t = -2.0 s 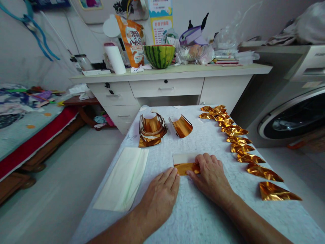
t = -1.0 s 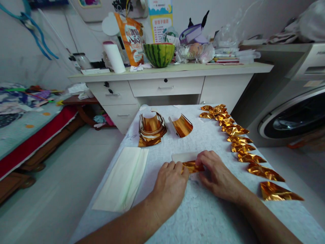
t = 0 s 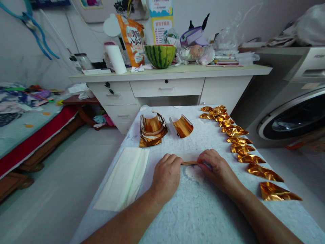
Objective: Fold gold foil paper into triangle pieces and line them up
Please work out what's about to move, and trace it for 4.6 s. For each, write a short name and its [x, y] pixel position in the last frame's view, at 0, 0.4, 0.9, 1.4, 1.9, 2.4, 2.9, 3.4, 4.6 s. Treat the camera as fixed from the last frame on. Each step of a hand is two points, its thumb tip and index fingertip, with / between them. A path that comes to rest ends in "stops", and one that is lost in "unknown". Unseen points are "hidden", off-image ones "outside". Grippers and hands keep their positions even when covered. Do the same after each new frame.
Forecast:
gold foil paper sheet with white backing: [189, 163] [193, 157] [189, 165] [190, 168] stops
left hand: [178, 165]/[183, 166] [178, 164]/[184, 153] [186, 171]/[187, 174] [187, 181]/[190, 177] [188, 174]/[188, 177] [186, 172]/[187, 177] [184, 173]/[186, 177] [185, 173]/[186, 177] [185, 173]/[192, 172]
right hand: [202, 163]/[198, 166] [206, 162]/[205, 166] [197, 172]/[193, 175] [199, 176]/[196, 180] [196, 173]/[196, 178] [195, 169]/[197, 175] stops

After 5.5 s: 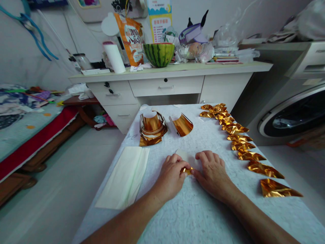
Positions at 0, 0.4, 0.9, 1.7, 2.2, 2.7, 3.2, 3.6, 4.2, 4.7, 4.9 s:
gold foil paper sheet with white backing: [189, 167] [190, 167] [186, 165] [186, 165] [187, 160] [192, 162] [194, 169] [195, 173] [191, 169] [190, 166] [189, 166]
left hand: [183, 173]/[191, 170] [183, 173]/[191, 170] [182, 172]/[184, 159] [177, 162]/[176, 147] [177, 159]/[177, 150] [175, 170]/[189, 159] [189, 183]/[193, 184] [192, 187]/[197, 191] [185, 179]/[188, 182] stops
right hand: [193, 168]/[196, 161] [202, 167]/[197, 155] [194, 168]/[197, 159] [196, 164]/[199, 150] [197, 157]/[201, 150] [201, 155]/[205, 150] [199, 162]/[197, 158] [201, 169]/[196, 174] [200, 182]/[196, 182] [194, 177]/[194, 181] [194, 176]/[194, 179]

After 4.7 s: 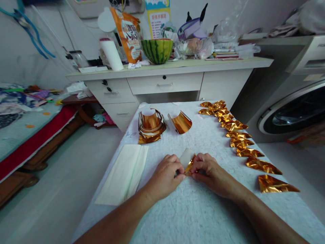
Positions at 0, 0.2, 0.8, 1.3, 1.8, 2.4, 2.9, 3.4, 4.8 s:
left hand: [184, 176]/[183, 177] [183, 175]/[184, 177] [180, 173]/[181, 176] [179, 174]/[180, 177] [179, 173]/[180, 177] [179, 174]/[180, 174] [180, 174]/[181, 174] [180, 173]/[181, 173] [182, 173]/[182, 163]
right hand: [193, 174]/[192, 178] [192, 172]/[192, 176] [192, 171]/[191, 174] [193, 170]/[192, 173] [192, 170]/[191, 173] [192, 170]/[191, 173] [192, 170]/[191, 172] [189, 171]/[191, 171] [198, 158]/[196, 153]

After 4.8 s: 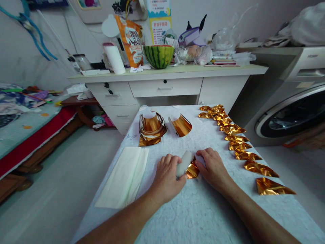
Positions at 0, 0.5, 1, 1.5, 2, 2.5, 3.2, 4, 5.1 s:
gold foil paper sheet with white backing: [188, 167] [189, 166] [188, 167] [190, 166] [188, 160] [184, 163] [182, 163] [182, 158] [183, 160]
left hand: [183, 176]/[182, 166] [185, 177]/[182, 158] [186, 177]/[182, 157] [185, 177]/[182, 165] [180, 161]/[172, 150] [176, 157]/[170, 150] [179, 161]/[180, 153] [178, 166]/[181, 154] [174, 166]/[182, 152]
right hand: [198, 161]/[196, 156] [197, 162]/[195, 158] [197, 159]/[191, 155] [194, 159]/[198, 158] [196, 159]/[202, 160] [192, 172]/[188, 159] [190, 170]/[192, 167] [190, 172]/[191, 170] [196, 183]/[184, 175]

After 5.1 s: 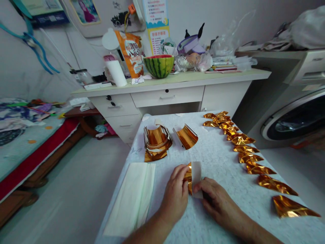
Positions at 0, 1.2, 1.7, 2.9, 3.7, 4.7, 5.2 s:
left hand: [183, 183]/[191, 168] [185, 183]/[195, 171] [187, 184]/[195, 175] [187, 185]/[193, 174] [189, 187]/[196, 175] [193, 192]/[196, 174] [193, 190]/[196, 176]
right hand: [209, 202]/[195, 194] [202, 196]/[194, 196] [197, 190]/[194, 192] [195, 185]/[198, 188] stops

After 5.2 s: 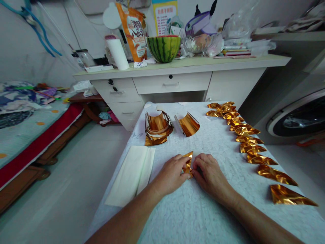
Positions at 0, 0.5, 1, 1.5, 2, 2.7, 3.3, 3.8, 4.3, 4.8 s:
gold foil paper sheet with white backing: [188, 165] [188, 164] [189, 166] [192, 166] [192, 165] [194, 166] stops
right hand: [194, 169]/[194, 172] [193, 171]/[193, 171] [199, 168]/[194, 156] [206, 165]/[204, 150] [203, 159]/[200, 152] [204, 157]/[202, 157] [201, 157]/[198, 156] [200, 157]/[197, 156] [198, 159]/[194, 158] [199, 158]/[194, 159]

